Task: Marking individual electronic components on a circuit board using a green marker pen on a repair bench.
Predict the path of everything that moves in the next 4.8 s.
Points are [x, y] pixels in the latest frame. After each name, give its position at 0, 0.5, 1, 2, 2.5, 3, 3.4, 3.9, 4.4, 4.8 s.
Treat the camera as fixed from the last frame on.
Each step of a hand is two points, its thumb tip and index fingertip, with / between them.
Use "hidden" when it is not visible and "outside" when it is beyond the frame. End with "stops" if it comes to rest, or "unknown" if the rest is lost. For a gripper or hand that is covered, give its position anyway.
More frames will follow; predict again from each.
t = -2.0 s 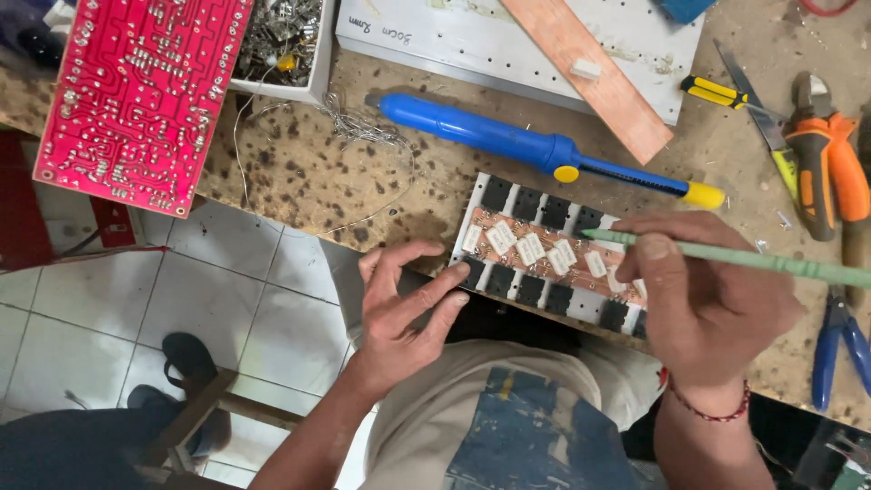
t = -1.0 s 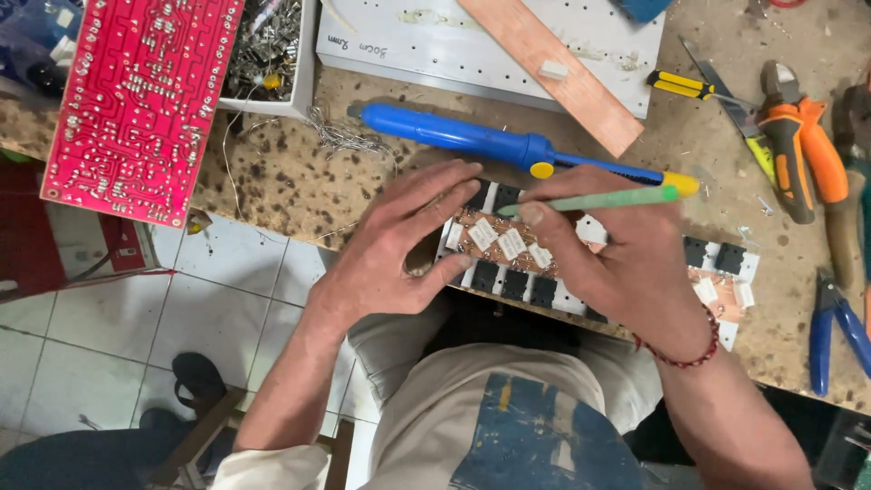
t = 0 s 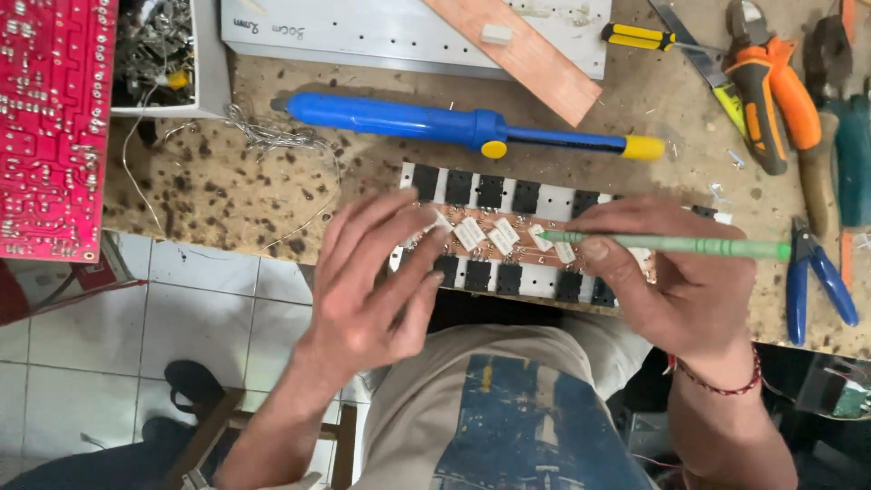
green marker pen: [664, 244] [615, 302] [579, 310] [573, 314] [572, 307] [585, 295] [541, 296] [517, 311] [524, 301] [526, 308]
left hand: [439, 271]/[444, 238] [511, 346]/[515, 315] [509, 329]/[518, 300] [508, 334]/[518, 300] [507, 333]/[516, 299] [493, 334]/[492, 307] [488, 327]/[490, 298] [487, 332]/[481, 302] [500, 329]/[481, 299] [490, 329]/[485, 299]
right hand: [587, 248]/[581, 231] [554, 301]/[554, 285] [533, 311]/[531, 284] [527, 313]/[529, 288] [525, 306]/[527, 284] [525, 294]/[523, 278] [491, 297]/[496, 281] [483, 303]/[491, 285] [496, 295]/[506, 283] [491, 300]/[497, 286]

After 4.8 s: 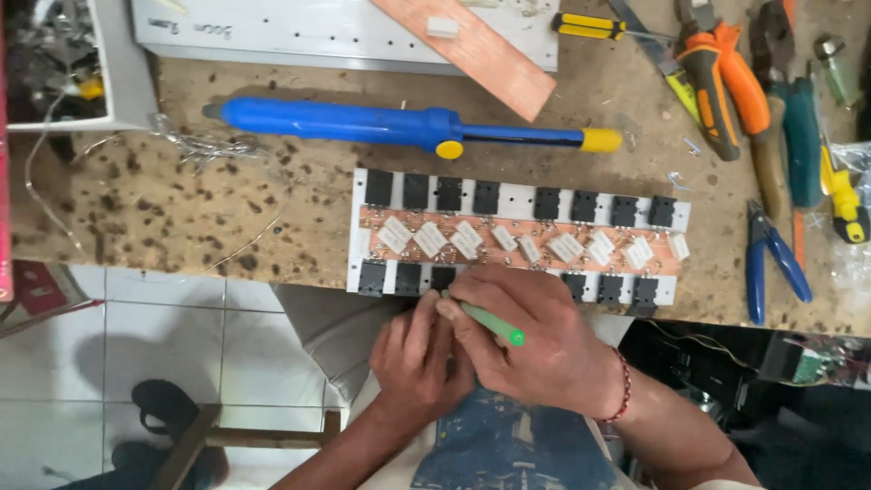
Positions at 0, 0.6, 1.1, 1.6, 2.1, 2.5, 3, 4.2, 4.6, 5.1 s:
green marker pen: [483, 317] [572, 175] [440, 130] [427, 136] [403, 148] [405, 139] [412, 157] [470, 124] [497, 143] [472, 148]
left hand: [455, 335]/[448, 304] [391, 349]/[394, 325] [362, 240]/[363, 198] [363, 237]/[361, 196] [358, 233]/[361, 196] [355, 235]/[360, 195] [353, 237]/[361, 197] [352, 235]/[360, 198] [380, 261]/[396, 196] [391, 237]/[406, 202]
right hand: [447, 311]/[453, 296] [485, 191]/[480, 185] [382, 152]/[393, 153] [373, 162]/[395, 171] [360, 172]/[375, 161] [362, 162]/[379, 157] [372, 177]/[376, 166] [390, 154]/[397, 152] [426, 173]/[430, 160] [412, 178]/[423, 167]

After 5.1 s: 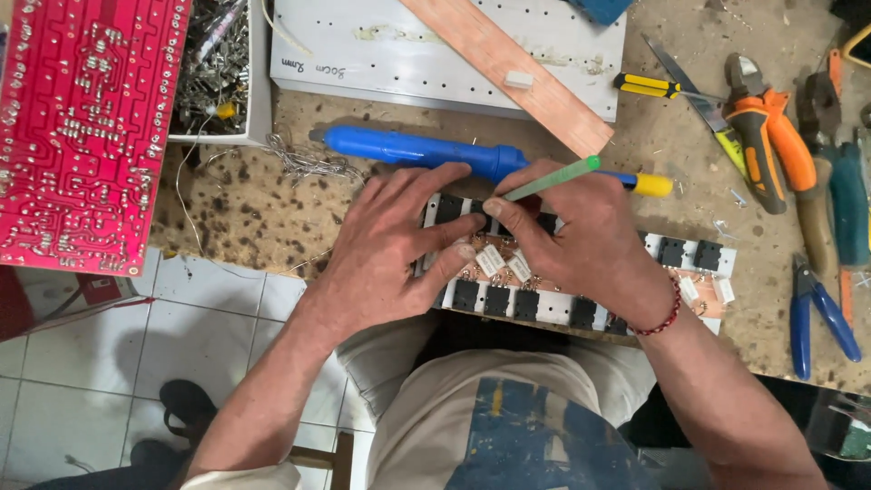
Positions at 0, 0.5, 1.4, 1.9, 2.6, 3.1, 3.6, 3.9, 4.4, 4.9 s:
green marker pen: [546, 182] [525, 194] [534, 187] [530, 185] [555, 170] [637, 176] [589, 182] [571, 188] [564, 193] [564, 186]
left hand: [471, 252]/[478, 224] [465, 239]/[479, 220] [462, 235]/[476, 224] [461, 234]/[475, 223] [462, 233]/[474, 222] [502, 268]/[509, 226] [513, 267]/[508, 228] [512, 261]/[506, 227] [508, 255]/[505, 225] [503, 255]/[504, 227]
right hand: [489, 204]/[499, 195] [483, 205]/[492, 197] [486, 205]/[497, 198] [483, 202]/[497, 192] [496, 193]/[504, 189] [561, 194]/[563, 191] [529, 203]/[536, 199] [519, 208]/[528, 196] stops

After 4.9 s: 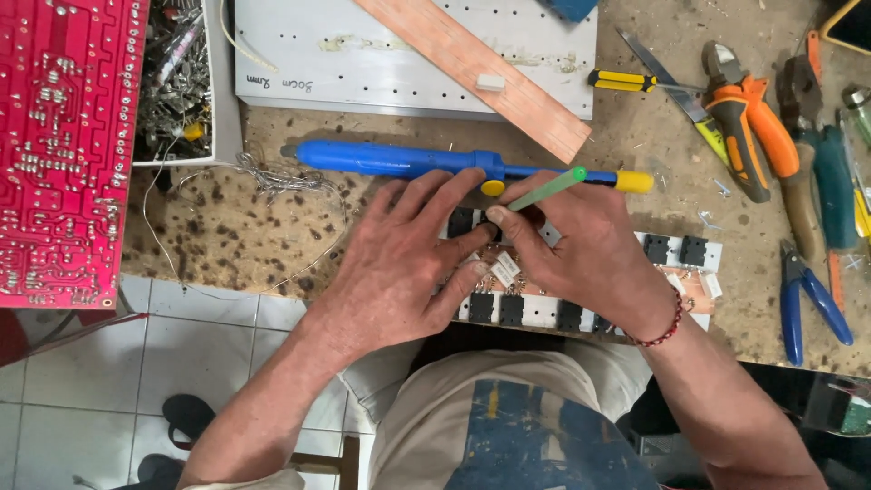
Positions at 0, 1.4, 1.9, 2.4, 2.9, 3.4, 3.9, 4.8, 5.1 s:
green marker pen: [540, 192] [553, 184] [663, 197] [611, 196] [579, 206] [577, 201] [579, 197] [578, 198] [591, 202]
left hand: [482, 266]/[484, 235] [480, 265]/[489, 232] [503, 281]/[500, 235] [535, 290]/[526, 241] [539, 282]/[532, 232] stops
right hand: [497, 214]/[502, 202] [498, 206]/[506, 201] [581, 215]/[581, 214] [549, 214]/[558, 211] [539, 221]/[550, 209] [538, 218]/[548, 207] [539, 213]/[550, 207] [540, 213]/[549, 208] [546, 217]/[548, 210]

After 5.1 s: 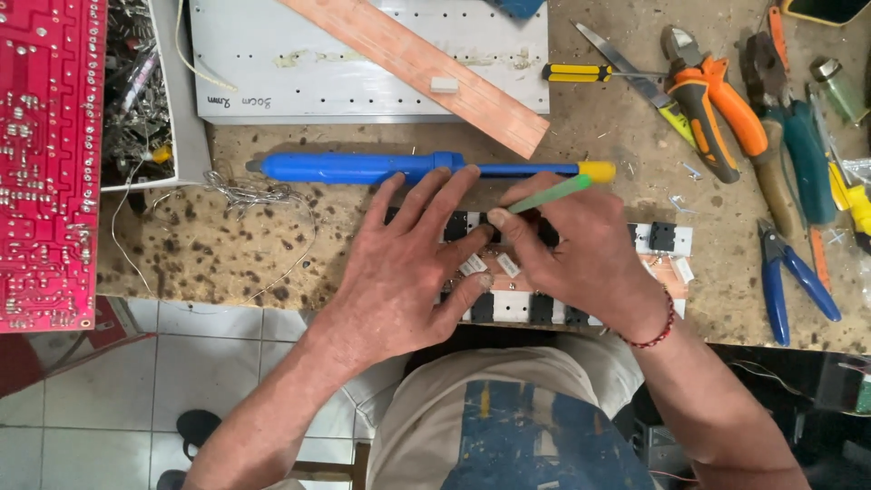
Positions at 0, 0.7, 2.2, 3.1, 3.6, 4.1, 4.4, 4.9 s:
green marker pen: [544, 196] [687, 208] [602, 208] [603, 201] [604, 212] [713, 192] [733, 207] [671, 206]
left hand: [490, 280]/[487, 231] [570, 295]/[558, 240] [564, 272]/[572, 231] [558, 270]/[569, 234] [559, 271]/[571, 234] [562, 277]/[560, 244] [587, 293]/[580, 244] [609, 285]/[600, 243]
right hand: [502, 213]/[504, 206] [607, 217]/[611, 213] [560, 218]/[570, 210] [564, 215]/[571, 204] [565, 219]/[575, 210] [623, 202]/[624, 197] [651, 218]/[649, 216] [616, 218]/[623, 219]

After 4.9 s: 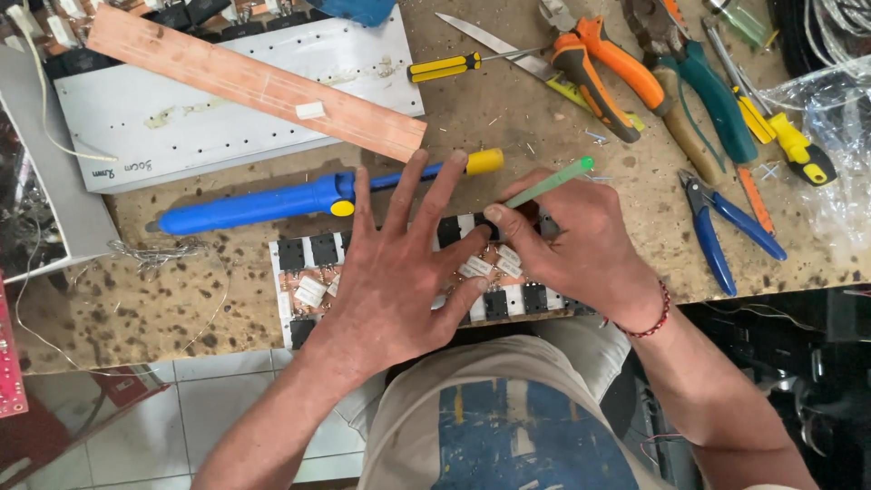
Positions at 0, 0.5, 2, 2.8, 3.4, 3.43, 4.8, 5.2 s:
green marker pen: [543, 186] [516, 204] [521, 193] [520, 194] [648, 181] [643, 183] [568, 193] [576, 187]
left hand: [490, 280]/[487, 236] [478, 275]/[492, 226] [477, 280]/[488, 229] [480, 279]/[489, 233] [495, 283]/[494, 245] [503, 285]/[502, 245] [523, 259]/[539, 232] [521, 263]/[530, 236]
right hand: [492, 210]/[503, 207] [486, 214]/[497, 211] [490, 209]/[496, 205] [490, 209]/[497, 206] [574, 199]/[577, 201] [570, 201]/[573, 201] [540, 204]/[548, 203] [541, 205]/[546, 199]

